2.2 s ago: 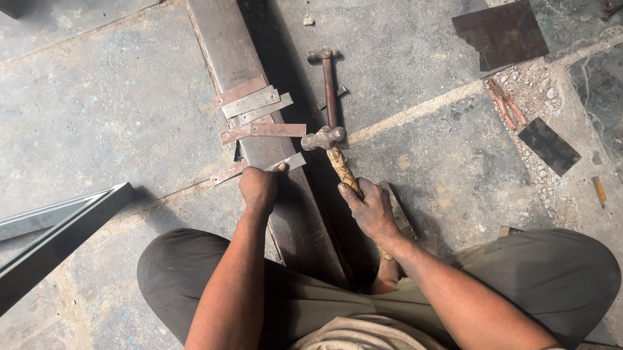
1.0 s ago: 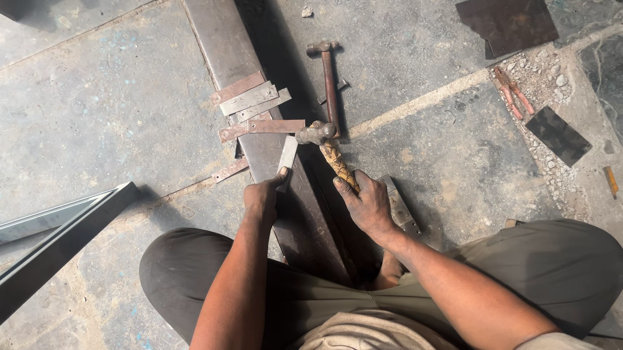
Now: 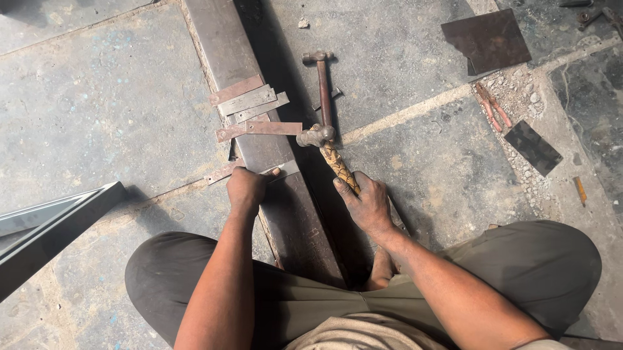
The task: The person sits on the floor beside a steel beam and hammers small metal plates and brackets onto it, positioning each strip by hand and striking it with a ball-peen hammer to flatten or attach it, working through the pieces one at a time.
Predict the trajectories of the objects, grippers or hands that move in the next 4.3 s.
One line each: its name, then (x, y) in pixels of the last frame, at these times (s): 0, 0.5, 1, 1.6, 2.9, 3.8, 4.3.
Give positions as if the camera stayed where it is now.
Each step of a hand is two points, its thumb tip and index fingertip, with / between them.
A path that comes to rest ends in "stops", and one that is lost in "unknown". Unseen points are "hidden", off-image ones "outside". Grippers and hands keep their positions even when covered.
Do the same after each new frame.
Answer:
ball-peen hammer with yellow handle: (345, 176) (347, 180) (343, 182) (359, 178) (348, 204) (341, 205) (346, 209)
left hand: (279, 172)/(249, 180) (285, 173)/(256, 181) (283, 175)/(258, 186) (281, 178)/(257, 188) (288, 170)/(247, 177) (290, 166)/(248, 172) (288, 164)/(251, 171)
right hand: (335, 182)/(351, 197) (336, 186)/(353, 200) (340, 197)/(347, 193) (350, 190)/(357, 186) (336, 202)/(339, 198) (328, 207)/(330, 201) (329, 207)/(342, 197)

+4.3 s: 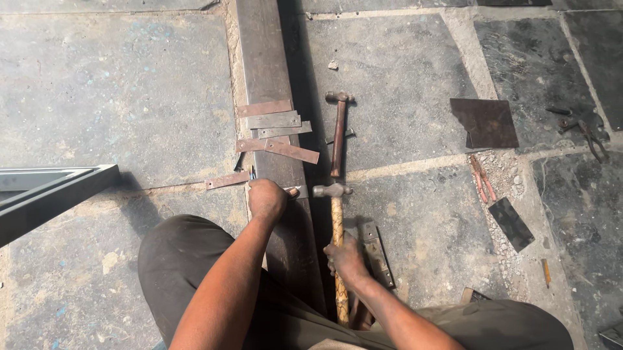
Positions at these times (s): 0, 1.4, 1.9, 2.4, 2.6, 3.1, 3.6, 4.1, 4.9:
ball-peen hammer with yellow handle: (339, 245) (342, 226) (332, 214) (337, 222) (349, 211) (353, 212) (346, 220) (338, 225) (330, 225)
left hand: (294, 190)/(255, 187) (289, 190)/(262, 193) (281, 190)/(258, 191) (282, 189)/(258, 189) (280, 186)/(247, 163) (280, 191)/(280, 178) (277, 200)/(246, 186) (275, 201)/(248, 197) (282, 174)/(277, 162)
right hand: (324, 240)/(337, 233) (337, 236)/(341, 206) (327, 225)/(334, 196) (332, 232)/(338, 204) (343, 221)/(353, 199) (344, 216)/(355, 195) (335, 222)/(343, 227) (329, 230)/(341, 231) (326, 236)/(334, 216)

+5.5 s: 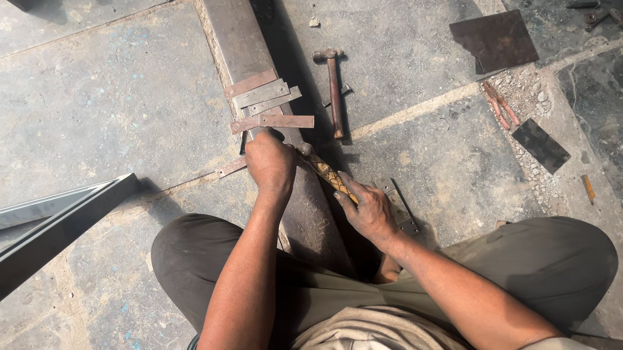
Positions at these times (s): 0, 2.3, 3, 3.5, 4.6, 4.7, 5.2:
ball-peen hammer with yellow handle: (340, 187) (307, 182) (339, 197) (359, 179) (357, 173) (365, 173) (369, 164)
silver metal strip: (292, 153) hidden (230, 214) stops
rusty metal strip with silver back: (233, 167) hidden (278, 162) (286, 162) (289, 161) stops
left hand: (283, 148)/(278, 142) (238, 149)/(234, 159) (278, 164)/(273, 158) (288, 158)/(244, 157) (293, 161)/(254, 158) (292, 162)/(255, 160) (294, 165)/(254, 164)
right hand: (336, 193)/(339, 169) (310, 216)/(330, 179) (319, 196)/(336, 189) (349, 188)/(359, 186) (353, 188)/(362, 180) (356, 187)/(364, 184) (359, 182)/(367, 179)

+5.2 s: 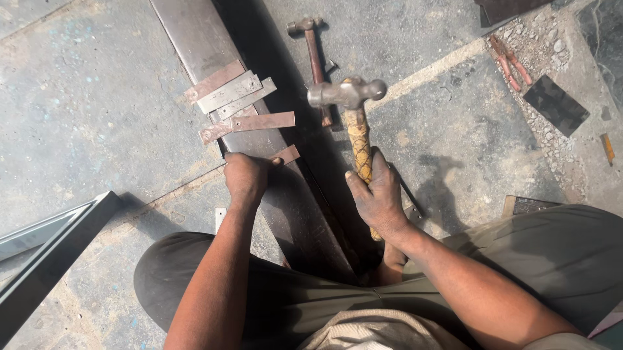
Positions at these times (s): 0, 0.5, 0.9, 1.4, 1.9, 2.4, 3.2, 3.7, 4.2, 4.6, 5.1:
ball-peen hammer with yellow handle: (362, 156) (372, 145) (362, 167) (379, 159) (382, 164) (353, 158) (345, 174) (341, 164) (389, 175) (363, 188) (364, 186)
left hand: (279, 161)/(235, 164) (278, 165)/(235, 165) (274, 162)/(232, 160) (277, 162)/(233, 162) (277, 158)/(234, 160) (278, 154)/(234, 154) (276, 150)/(231, 150) (274, 152)/(234, 153) (280, 150)/(234, 151) (281, 148)/(237, 150) (282, 146)/(235, 149)
right hand: (352, 178)/(361, 174) (357, 175)/(363, 171) (351, 179)/(357, 174) (359, 168)/(368, 169) (358, 173)/(363, 170) (350, 174)/(360, 160) (356, 185)/(359, 163) (349, 179)/(355, 162) (373, 163)/(376, 129) (349, 177)/(351, 151) (350, 174)/(352, 146)

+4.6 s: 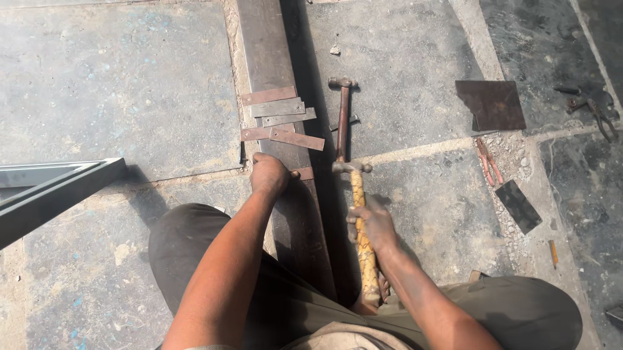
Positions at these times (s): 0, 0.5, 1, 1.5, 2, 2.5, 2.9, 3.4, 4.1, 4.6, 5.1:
ball-peen hammer with yellow handle: (362, 225) (365, 223) (367, 218) (353, 209) (355, 218) (357, 221) (362, 196) (346, 212) (348, 213) (338, 214) (342, 213)
rusty metal strip with silver back: (293, 174) (292, 175) (292, 173) (293, 173) (291, 174) (294, 172) (287, 187) (284, 188) (281, 191) (279, 190) (289, 185)
left hand: (298, 172)/(258, 162) (299, 170)/(257, 161) (299, 168)/(256, 159) (297, 170)/(258, 159) (293, 173)/(256, 151) (292, 183)/(286, 171) (287, 187)/(253, 170) (283, 191)/(267, 193) (279, 192)/(269, 193) (281, 190)/(268, 194) (289, 184)/(267, 189)
right hand: (354, 211)/(359, 191) (358, 208)/(362, 187) (356, 217)/(368, 181) (354, 228)/(359, 192) (344, 220)/(361, 185) (349, 217)/(368, 194) (353, 205)/(367, 202) (347, 228)/(355, 218) (342, 225)/(348, 226) (338, 233)/(349, 223) (340, 231)/(352, 215)

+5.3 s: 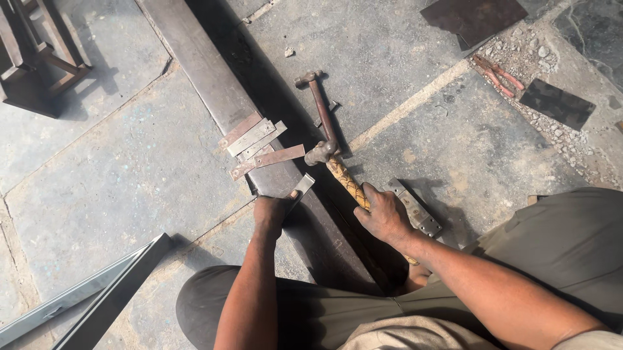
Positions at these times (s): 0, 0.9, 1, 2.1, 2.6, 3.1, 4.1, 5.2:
ball-peen hammer with yellow handle: (355, 192) (349, 210) (348, 203) (385, 227) (374, 210) (360, 182) (354, 186) (349, 206)
rusty metal strip with silver back: (295, 195) (282, 201) (282, 201) (291, 256) stops
rusty metal strip: (279, 156) (279, 156) (279, 156) (279, 154) (283, 181) (288, 181) (287, 186) (286, 187)
left hand: (298, 194)/(282, 202) (287, 199)/(277, 211) (287, 200)/(278, 210) (289, 168)/(286, 149) (287, 178)/(246, 176) (296, 180)/(274, 197) (294, 186)/(274, 206) (293, 184)/(273, 203)
right hand: (358, 207)/(366, 198) (346, 219)/(350, 211) (345, 215)/(352, 211) (367, 226)/(376, 220) (357, 213)/(367, 197) (357, 197)/(365, 188) (350, 197)/(357, 186) (346, 206)/(348, 194)

